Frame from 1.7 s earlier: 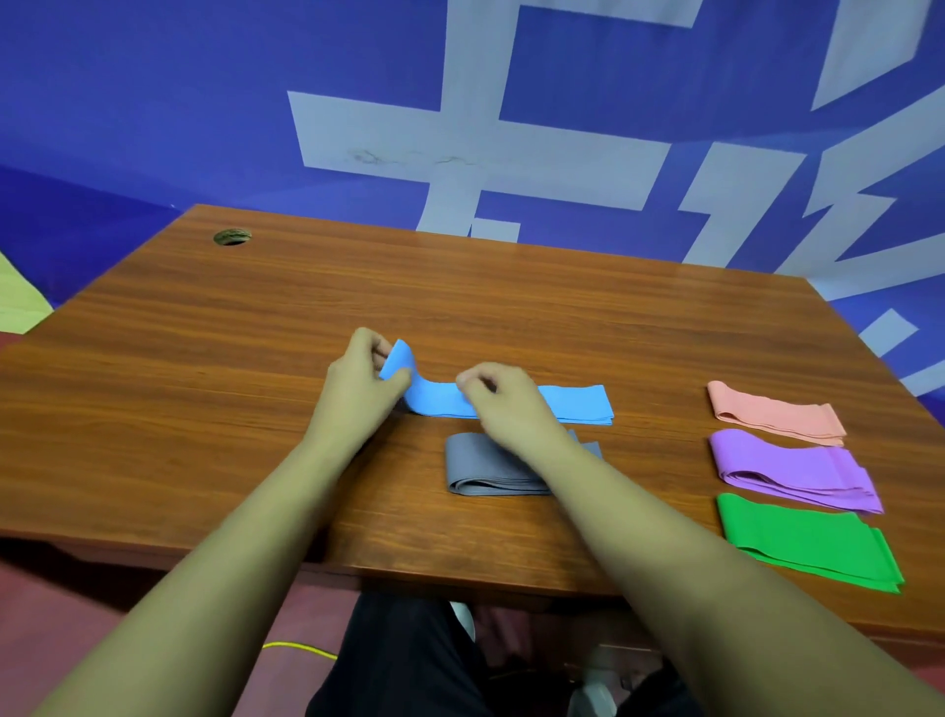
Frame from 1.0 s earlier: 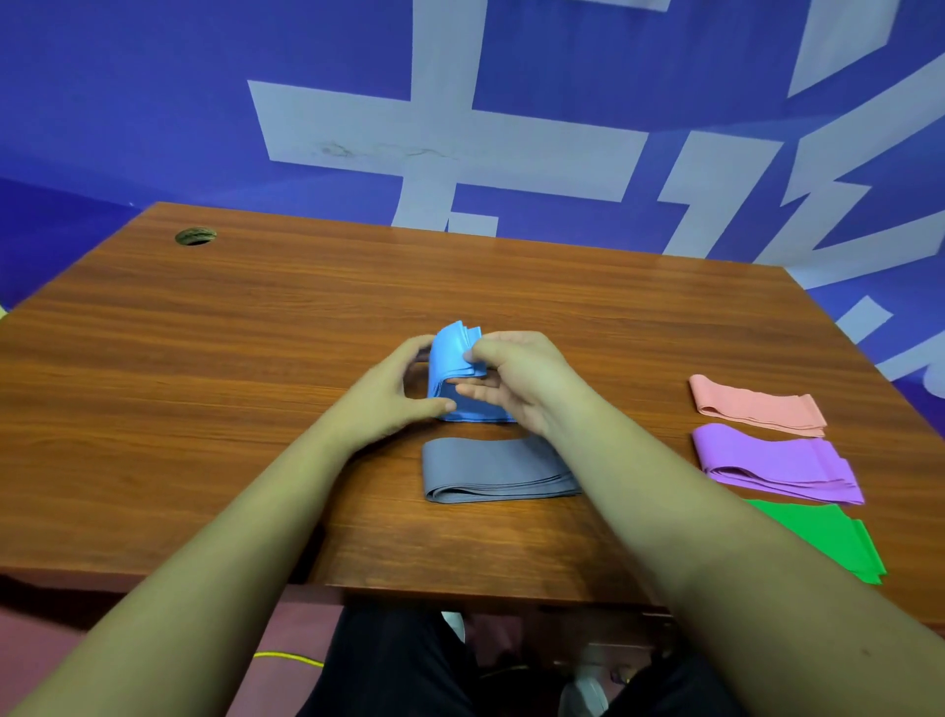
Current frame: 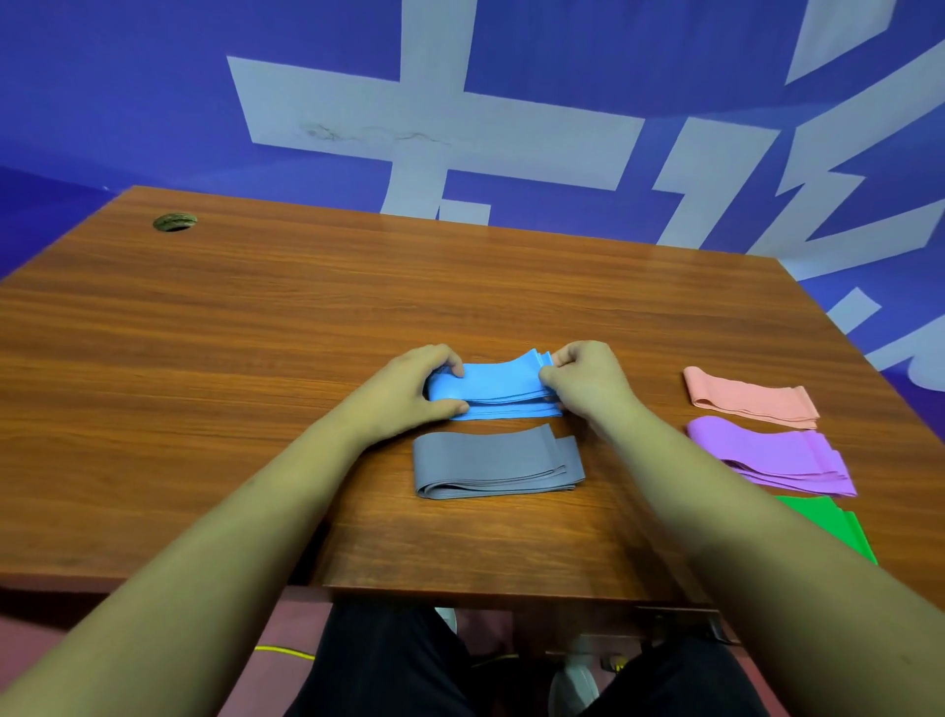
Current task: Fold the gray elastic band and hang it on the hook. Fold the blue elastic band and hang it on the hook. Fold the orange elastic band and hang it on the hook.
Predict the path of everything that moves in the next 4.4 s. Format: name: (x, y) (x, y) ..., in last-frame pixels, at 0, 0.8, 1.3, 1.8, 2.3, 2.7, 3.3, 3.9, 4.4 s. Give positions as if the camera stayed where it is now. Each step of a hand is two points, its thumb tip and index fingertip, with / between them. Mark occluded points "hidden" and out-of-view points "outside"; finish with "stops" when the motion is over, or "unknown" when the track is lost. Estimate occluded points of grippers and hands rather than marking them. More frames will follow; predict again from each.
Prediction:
gray elastic band: (498, 461) (498, 461) (471, 464) (460, 474) (507, 438) (586, 98) outside outside outside
left hand: (464, 407)/(459, 376) (408, 422)/(412, 418) (426, 471)/(439, 449) (420, 477)/(434, 442) (475, 429)/(485, 395) (644, 13)/outside outside unknown
right hand: (548, 378)/(545, 376) (541, 416)/(538, 402) (454, 457)/(452, 436) (451, 455)/(443, 445) (504, 390)/(508, 388) outside outside unknown

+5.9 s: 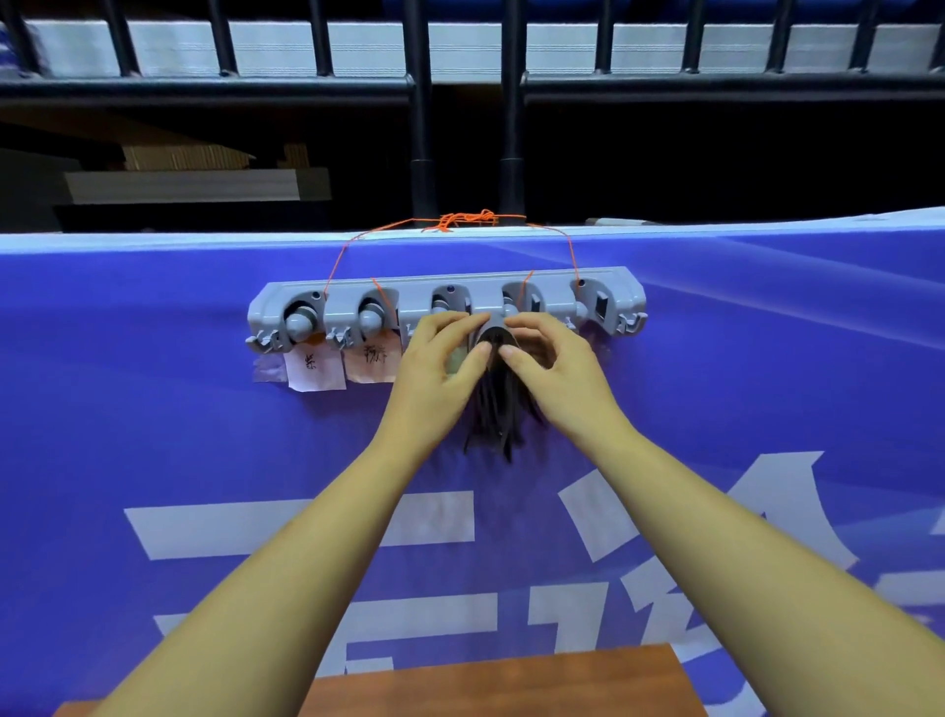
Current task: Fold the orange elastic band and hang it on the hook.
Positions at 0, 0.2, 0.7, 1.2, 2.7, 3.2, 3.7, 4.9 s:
blue elastic band: outside outside outside outside outside outside outside (402, 479)
left hand: (482, 345)/(487, 317) (478, 337)/(483, 315) (462, 381)/(462, 356) outside outside outside outside/(332, 693) (373, 476)/(379, 454)
right hand: (504, 347)/(503, 322) (508, 336)/(503, 321) (520, 378)/(522, 358) (498, 710)/(512, 680) outside outside outside (390, 468)/(393, 456)

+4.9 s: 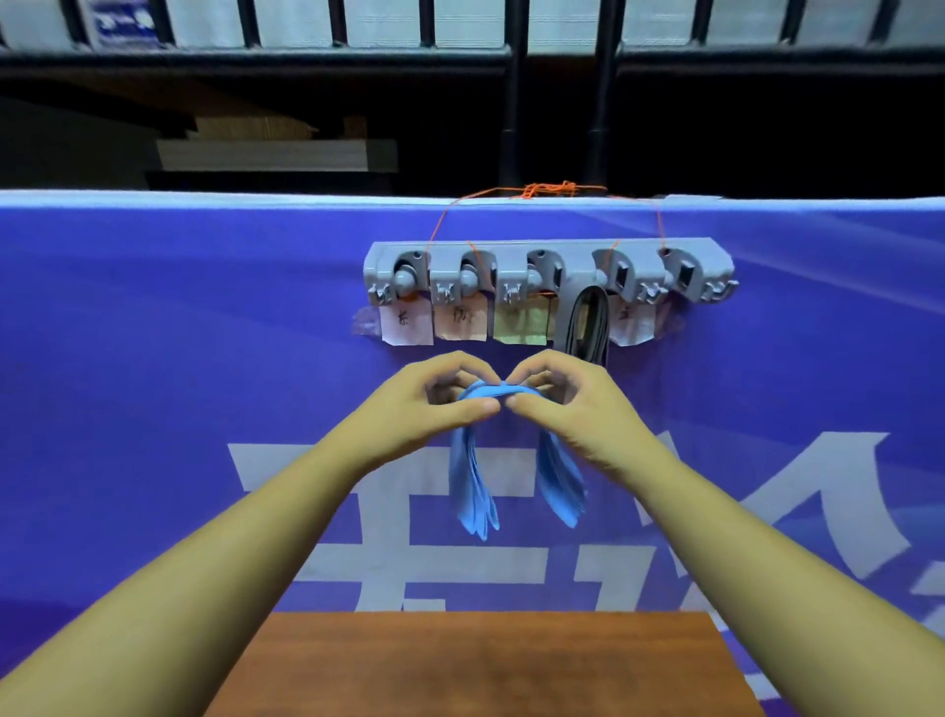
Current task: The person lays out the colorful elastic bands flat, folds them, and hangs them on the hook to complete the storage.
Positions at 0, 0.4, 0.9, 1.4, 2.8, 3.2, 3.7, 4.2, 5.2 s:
blue elastic band: (499, 421) (594, 346) (667, 320) (670, 333) (650, 343) stops
orange elastic band: outside outside outside outside outside outside outside outside (541, 563)
left hand: (496, 406)/(500, 389) (609, 326)/(607, 306) (683, 285)/(666, 279) (650, 297)/(656, 282) (576, 623)/(576, 616) outside outside outside (542, 586)/(543, 524)
right hand: (508, 403)/(510, 392) (620, 309)/(619, 298) (690, 277)/(687, 273) (678, 300)/(674, 283) (673, 620)/(672, 601) outside outside outside (558, 535)/(565, 537)

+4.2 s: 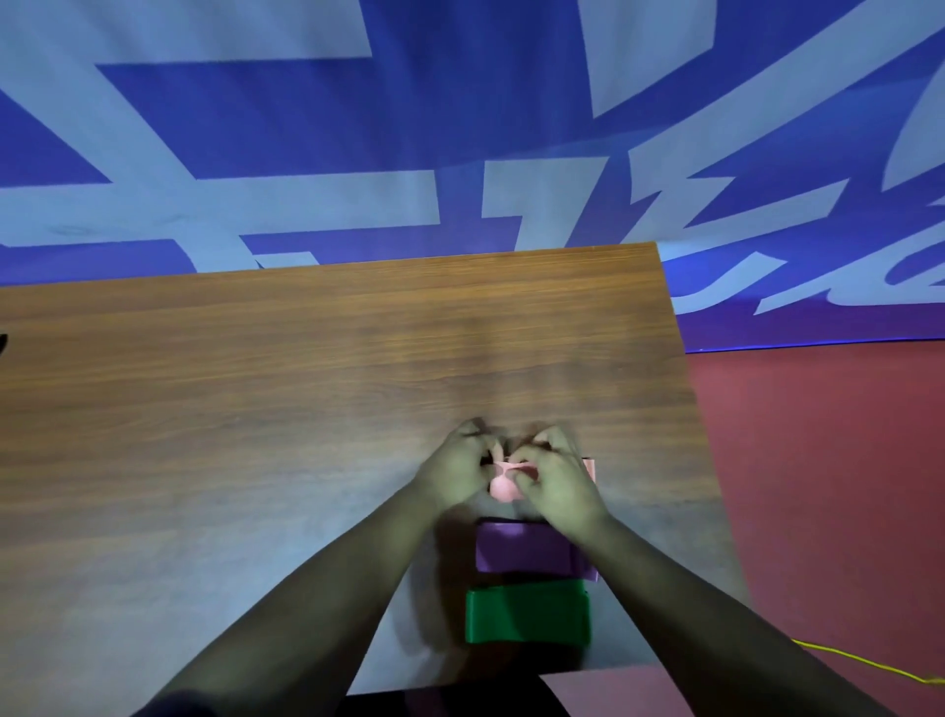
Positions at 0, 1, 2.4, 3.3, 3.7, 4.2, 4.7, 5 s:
orange elastic band: (529, 479) outside hidden hidden hidden hidden hidden hidden
left hand: (493, 468)/(498, 463) outside unknown
right hand: (512, 475)/(509, 465) (18, 17)/outside unknown

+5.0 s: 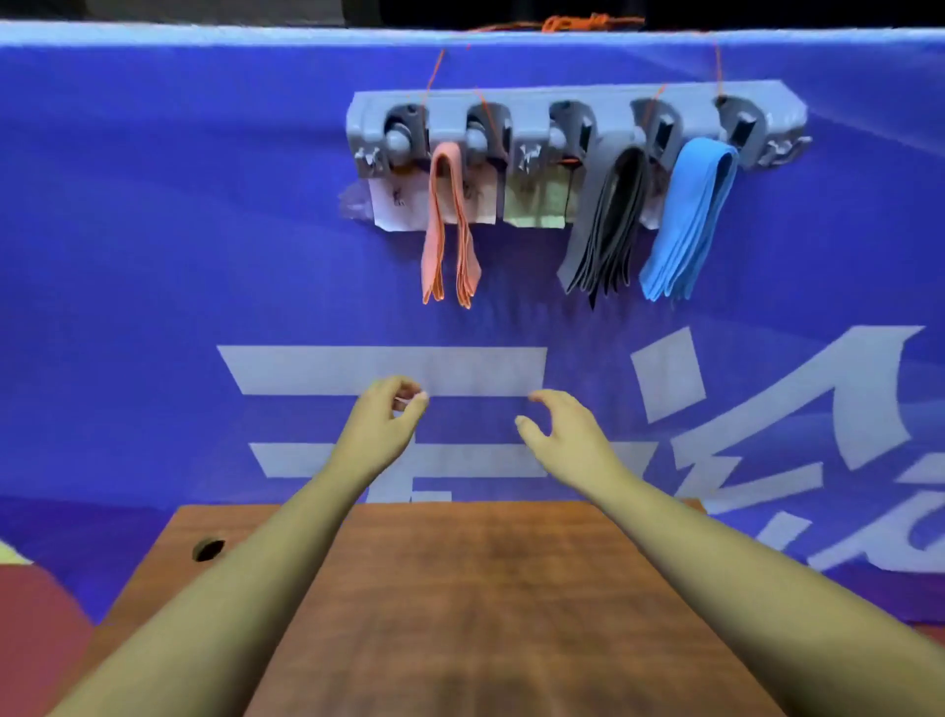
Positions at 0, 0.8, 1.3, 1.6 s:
right hand: (520, 419)/(532, 397) outside outside outside

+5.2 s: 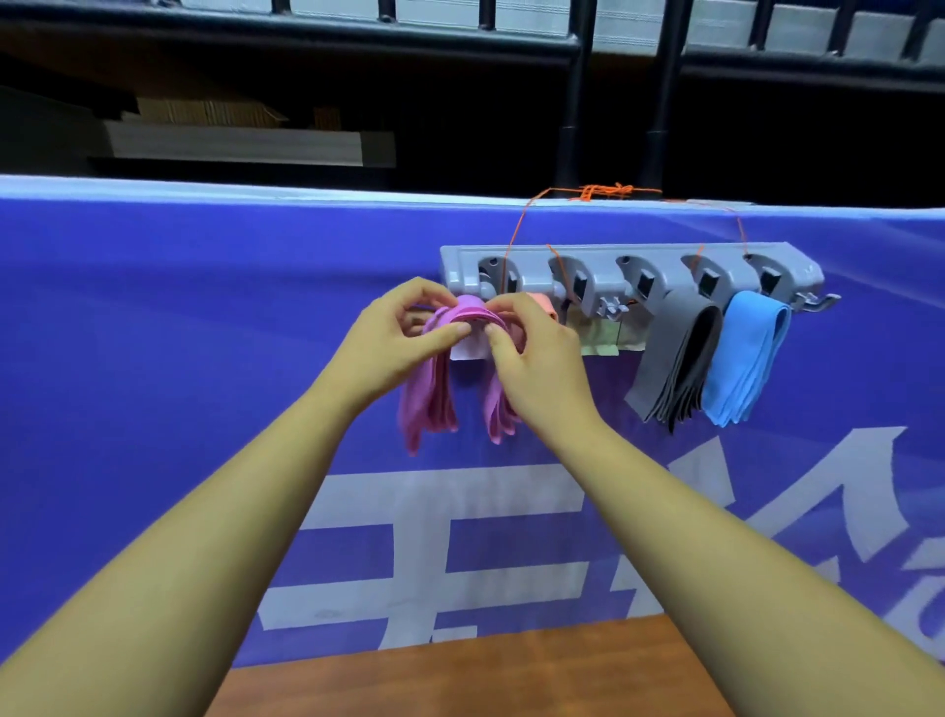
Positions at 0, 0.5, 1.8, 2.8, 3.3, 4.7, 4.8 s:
purple elastic band: (462, 359) (465, 364) (474, 363) (443, 354) (443, 354) hidden hidden
left hand: (465, 328)/(457, 313) (468, 321)/(470, 296) (460, 319)/(469, 292) (494, 665)/(488, 666) outside outside outside
right hand: (494, 324)/(483, 310) (496, 333)/(478, 309) (495, 323)/(481, 309) (605, 661)/(605, 631) outside outside outside

